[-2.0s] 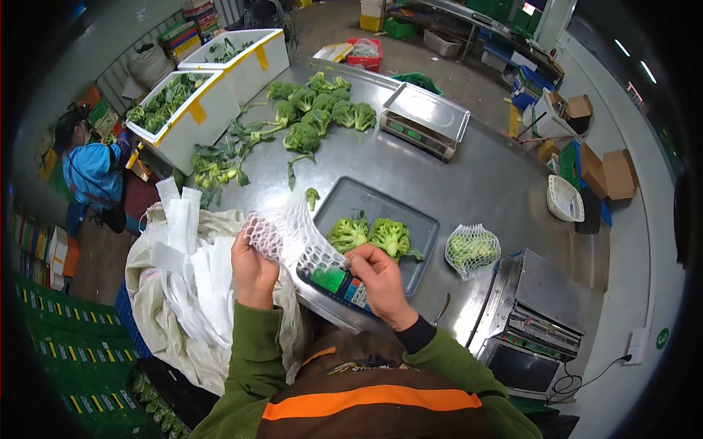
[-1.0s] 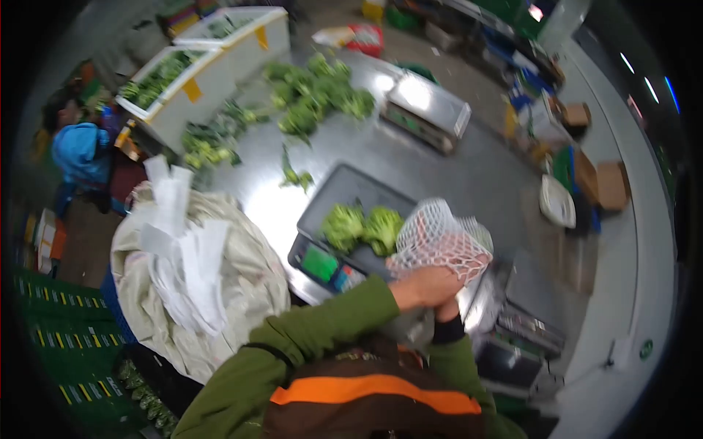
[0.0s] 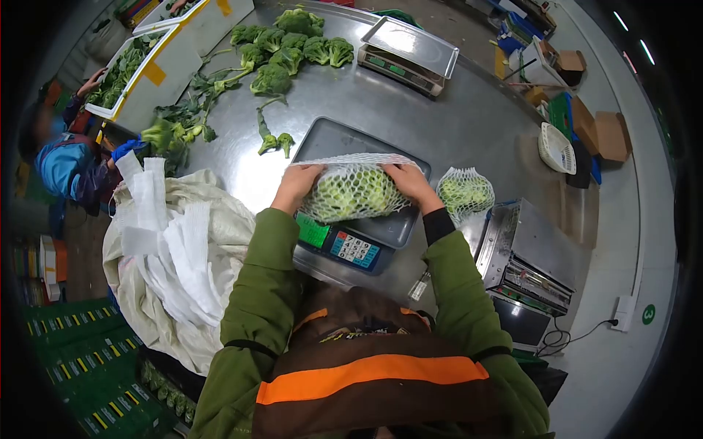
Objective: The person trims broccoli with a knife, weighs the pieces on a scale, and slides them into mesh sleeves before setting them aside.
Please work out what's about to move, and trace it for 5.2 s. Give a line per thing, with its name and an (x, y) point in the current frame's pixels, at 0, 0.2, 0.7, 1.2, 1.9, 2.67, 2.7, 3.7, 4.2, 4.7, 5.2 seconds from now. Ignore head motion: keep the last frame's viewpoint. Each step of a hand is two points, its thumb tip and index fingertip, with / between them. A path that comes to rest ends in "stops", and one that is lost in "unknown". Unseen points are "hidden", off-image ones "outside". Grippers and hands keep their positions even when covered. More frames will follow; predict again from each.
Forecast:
white foam mesh sleeve: (351, 187) (356, 202) (372, 181) (478, 136) (474, 159) stops
broccoli head: (333, 195) (339, 203) (379, 157) (487, 104) hidden hidden hidden hidden hidden hidden hidden
broccoli head: (375, 192) (378, 204) (402, 176) (499, 132) hidden hidden hidden hidden hidden hidden hidden
broccoli head: (160, 134) (160, 134) (160, 134) (160, 134) (160, 134) (259, 91) (263, 90) (336, 166) (322, 145) (372, 148) (385, 183)
left hand: (317, 165)/(322, 170) (327, 173)/(333, 179) (356, 188)/(341, 169) (465, 132)/(448, 119) (279, 93)/(258, 89) (237, 87)/(273, 80) (240, 87)/(276, 80) (320, 178)/(333, 134) (325, 169)/(321, 125) (355, 154)/(351, 103) (316, 43)/(311, 32)
right hand: (387, 163)/(381, 166) (387, 169)/(378, 176) (401, 190)/(399, 176) (496, 141)/(496, 141) (485, 176)/(493, 171) (393, 158)/(393, 153) (391, 158)/(391, 153) (358, 170)/(365, 171) (317, 104)/(324, 85) (371, 151)/(377, 141) (375, 183)/(389, 158)

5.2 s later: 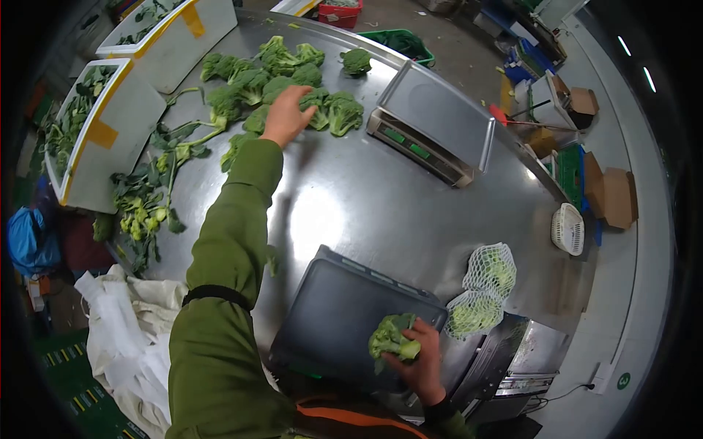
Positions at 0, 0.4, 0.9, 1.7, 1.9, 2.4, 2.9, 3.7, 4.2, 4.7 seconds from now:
broccoli head: (317, 108) (316, 122) (295, 256) (341, 431) (337, 398) (333, 407) outside outside outside (189, 434)
white-handled knife: (419, 389) (419, 389) (419, 389) (419, 389) (419, 389) (427, 403) outside (339, 368) (374, 414) (269, 401)
left hand: (312, 110)/(306, 89) (303, 130)/(308, 104) (260, 260)/(311, 244) (323, 437)/(324, 392) (321, 395)/(323, 375) (329, 399)/(307, 378) (247, 432)/(204, 399) (192, 399)/(220, 389) (231, 397)/(259, 378) (169, 369)/(169, 336)
right hand: (385, 356)/(406, 332) (386, 353)/(405, 330) (387, 357)/(406, 334) (407, 377)/(440, 353) (430, 389)/(446, 379) (424, 392)/(427, 388) outside (350, 379)/(349, 362) (383, 415)/(381, 404) (290, 392)/(293, 390)

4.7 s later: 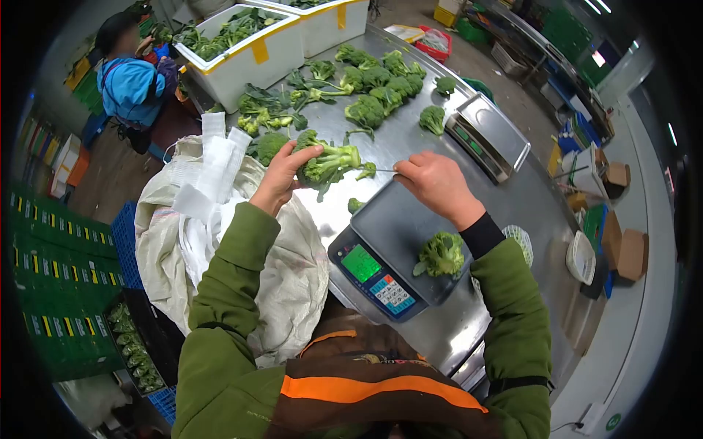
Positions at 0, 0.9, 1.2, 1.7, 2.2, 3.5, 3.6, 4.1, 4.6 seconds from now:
broccoli head: (325, 162) (426, 237) (419, 240) (415, 247) stops
white-handled knife: (393, 170) (487, 251) (478, 236) (474, 281) (457, 338) stops
white foam mesh sleeve: hidden hidden hidden hidden hidden (421, 214) (427, 217) (399, 242) (361, 234)
left hand: (316, 146)/(313, 144) (400, 242)/(398, 211) (396, 250)/(393, 221) (388, 254)/(376, 213) (239, 234)/(225, 229) (257, 266)/(254, 261) (254, 255)/(250, 249) (404, 288)/(377, 240) (350, 216)/(350, 204)
right hand: (403, 178)/(407, 174) (442, 277)/(463, 252) (436, 263)/(455, 239) (452, 281)/(470, 270) (459, 318)/(471, 309) (441, 228)/(441, 227) (435, 237)/(439, 235) (383, 277)/(375, 263) (413, 271)/(401, 270)

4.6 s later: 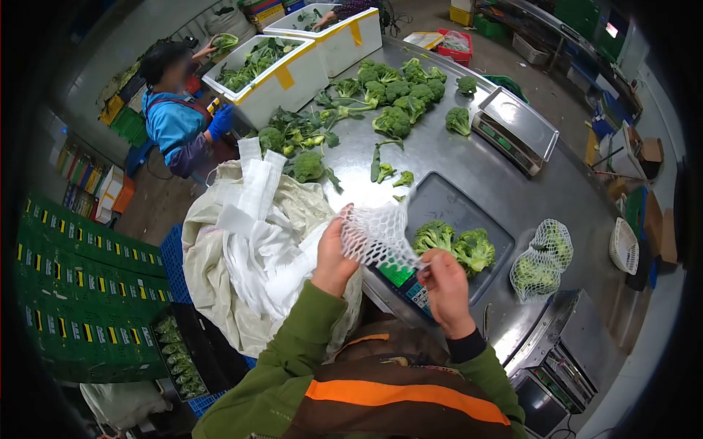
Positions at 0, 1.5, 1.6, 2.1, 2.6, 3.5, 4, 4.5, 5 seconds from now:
broccoli head: (473, 250) (473, 250) (473, 250) (473, 250) (473, 250) (464, 277) (489, 254) (544, 240) hidden
broccoli head: (435, 238) (435, 238) (435, 238) (435, 238) (435, 238) (430, 266) (460, 232) (529, 215) hidden
white foam mesh sleeve: (379, 234) (508, 264) (499, 280) (485, 291) (462, 231) (450, 270) (464, 259) (534, 240) (517, 211)
left hand: (368, 218)/(370, 208) (507, 264)/(531, 269) (514, 314)/(530, 306) (475, 297)/(490, 270) (437, 224)/(434, 226) (422, 278)/(432, 239) (451, 242)/(433, 239) (521, 225)/(509, 207) (510, 211)/(505, 199)
right hand: (429, 265)/(418, 265) (476, 290)/(482, 270) (474, 300)/(481, 280) (498, 304)/(511, 286) (490, 235)/(490, 231) (477, 282)/(475, 255) (490, 279)/(491, 258) (551, 258)/(548, 245) (535, 219)/(544, 215)

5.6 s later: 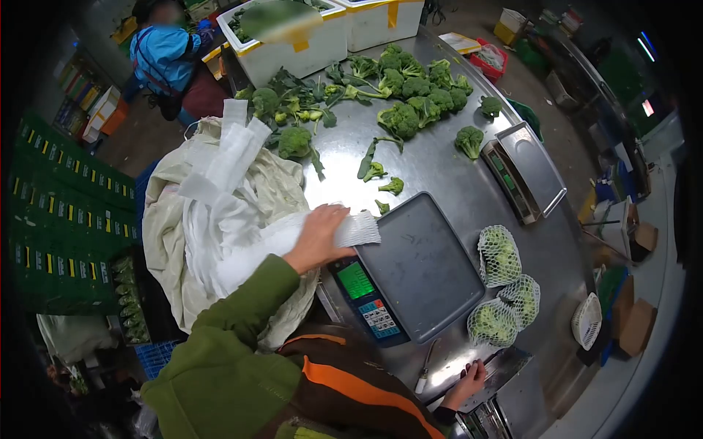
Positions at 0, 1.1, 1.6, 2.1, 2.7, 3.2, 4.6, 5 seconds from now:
white-handled knife: (426, 367) (426, 367) (426, 367) (426, 367) (426, 367) (426, 367) (415, 337) (411, 340)
long white foam mesh sleeve: (313, 233) (292, 204) stops
large broccoli head: (294, 143) (299, 133) (362, 145) (392, 198) (395, 234) (379, 234) (390, 289) (388, 291)
left hand: (350, 244)/(349, 216) (307, 145)/(299, 121) (359, 167)/(364, 127) (390, 219)/(393, 180) (382, 220)/(397, 222) (361, 221)/(377, 220) (378, 304)/(383, 251) (376, 306)/(382, 254)
right hand: (476, 364)/(478, 359) (464, 333)/(465, 329) (454, 288)/(456, 282) (397, 222)/(413, 203) (465, 193)/(474, 186) (492, 355)/(497, 353) (407, 347)/(410, 347) (402, 346)/(408, 350)

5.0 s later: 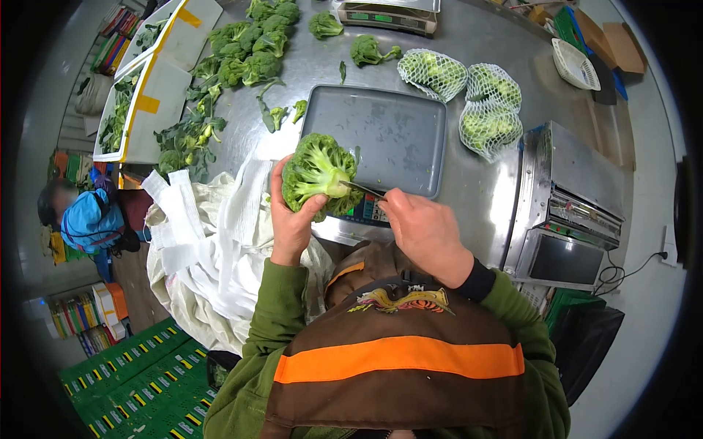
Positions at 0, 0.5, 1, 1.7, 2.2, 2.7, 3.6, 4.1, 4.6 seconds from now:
white-handled knife: (371, 192) (375, 219) (301, 234) (449, 200) (438, 233) (443, 208) (434, 143) (413, 111) (453, 95)
large broccoli head: (321, 176) (305, 184) (264, 223) (298, 208) (410, 194) (409, 203) (401, 144) (388, 140) (399, 135)
left hand: (323, 196)/(293, 156) (322, 202)/(279, 173) (249, 234)/(248, 219) (314, 222)/(267, 197) (413, 236)/(368, 163) (409, 234)/(371, 168) (392, 190)/(366, 134) (352, 60)/(337, 41) (363, 45)/(353, 29)
right hand: (385, 207)/(396, 206) (367, 211)/(369, 230) (283, 204)/(284, 219) (447, 192)/(445, 198) (430, 215)/(421, 176) (430, 224)/(422, 176) (420, 149)/(424, 129) (399, 148)/(412, 121) (441, 123)/(447, 115)

